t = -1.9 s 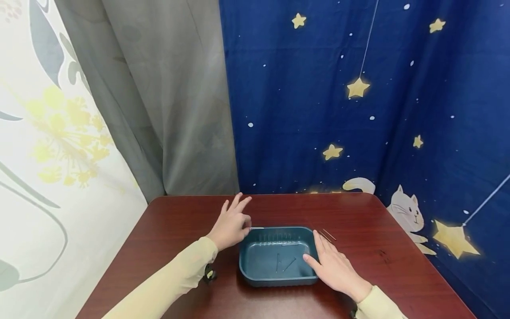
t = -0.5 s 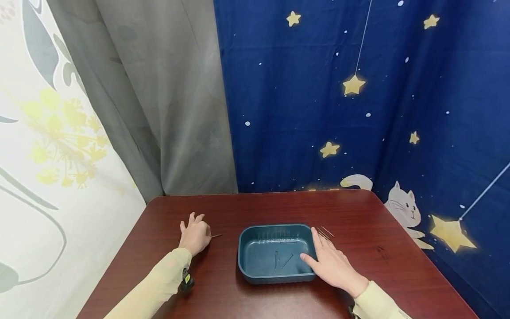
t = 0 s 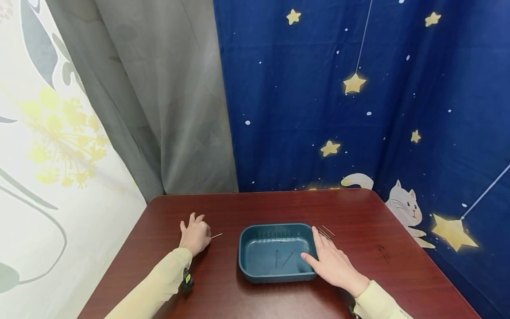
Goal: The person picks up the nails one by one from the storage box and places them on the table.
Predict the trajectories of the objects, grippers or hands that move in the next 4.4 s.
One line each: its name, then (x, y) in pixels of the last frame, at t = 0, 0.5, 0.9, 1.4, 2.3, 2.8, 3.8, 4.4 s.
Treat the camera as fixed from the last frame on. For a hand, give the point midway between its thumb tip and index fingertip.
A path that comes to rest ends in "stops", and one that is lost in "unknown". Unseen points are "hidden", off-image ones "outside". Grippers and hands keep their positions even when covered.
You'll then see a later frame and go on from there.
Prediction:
thin metal nail: (276, 258) (276, 258) (276, 258) (279, 256) (283, 254) (273, 233) (220, 229) (215, 239)
left hand: (203, 241) (219, 226) (262, 236) (276, 253) (272, 251) (259, 235) (206, 235) (203, 246)

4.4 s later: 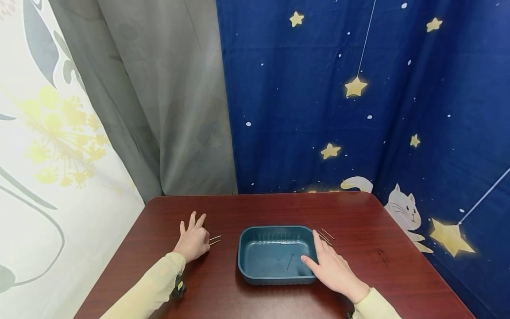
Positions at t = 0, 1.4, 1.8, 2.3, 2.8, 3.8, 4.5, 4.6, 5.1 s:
thin metal nail: (289, 262) hidden hidden (295, 262) (290, 251) (262, 235) (223, 239) (221, 242) (217, 248)
left hand: (201, 248) (288, 259) (290, 257) (285, 261) (277, 254) (247, 240) (209, 246) (206, 249) (204, 254)

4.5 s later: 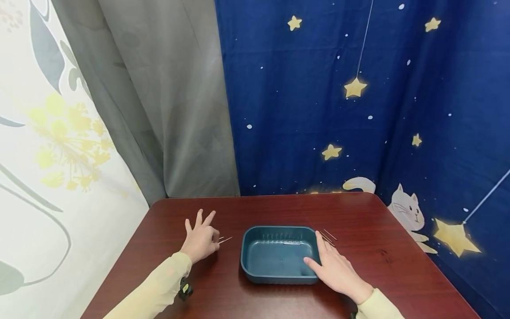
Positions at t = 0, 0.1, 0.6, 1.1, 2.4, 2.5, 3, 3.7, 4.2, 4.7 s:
thin metal nail: (225, 240) (223, 243) (219, 249) stops
thin metal nail: hidden hidden hidden hidden hidden hidden hidden hidden (289, 242) (277, 232)
left hand: (212, 247) (209, 250) (206, 255) (207, 252) (284, 245) (284, 246) (280, 249) (280, 254) (277, 251) (265, 240)

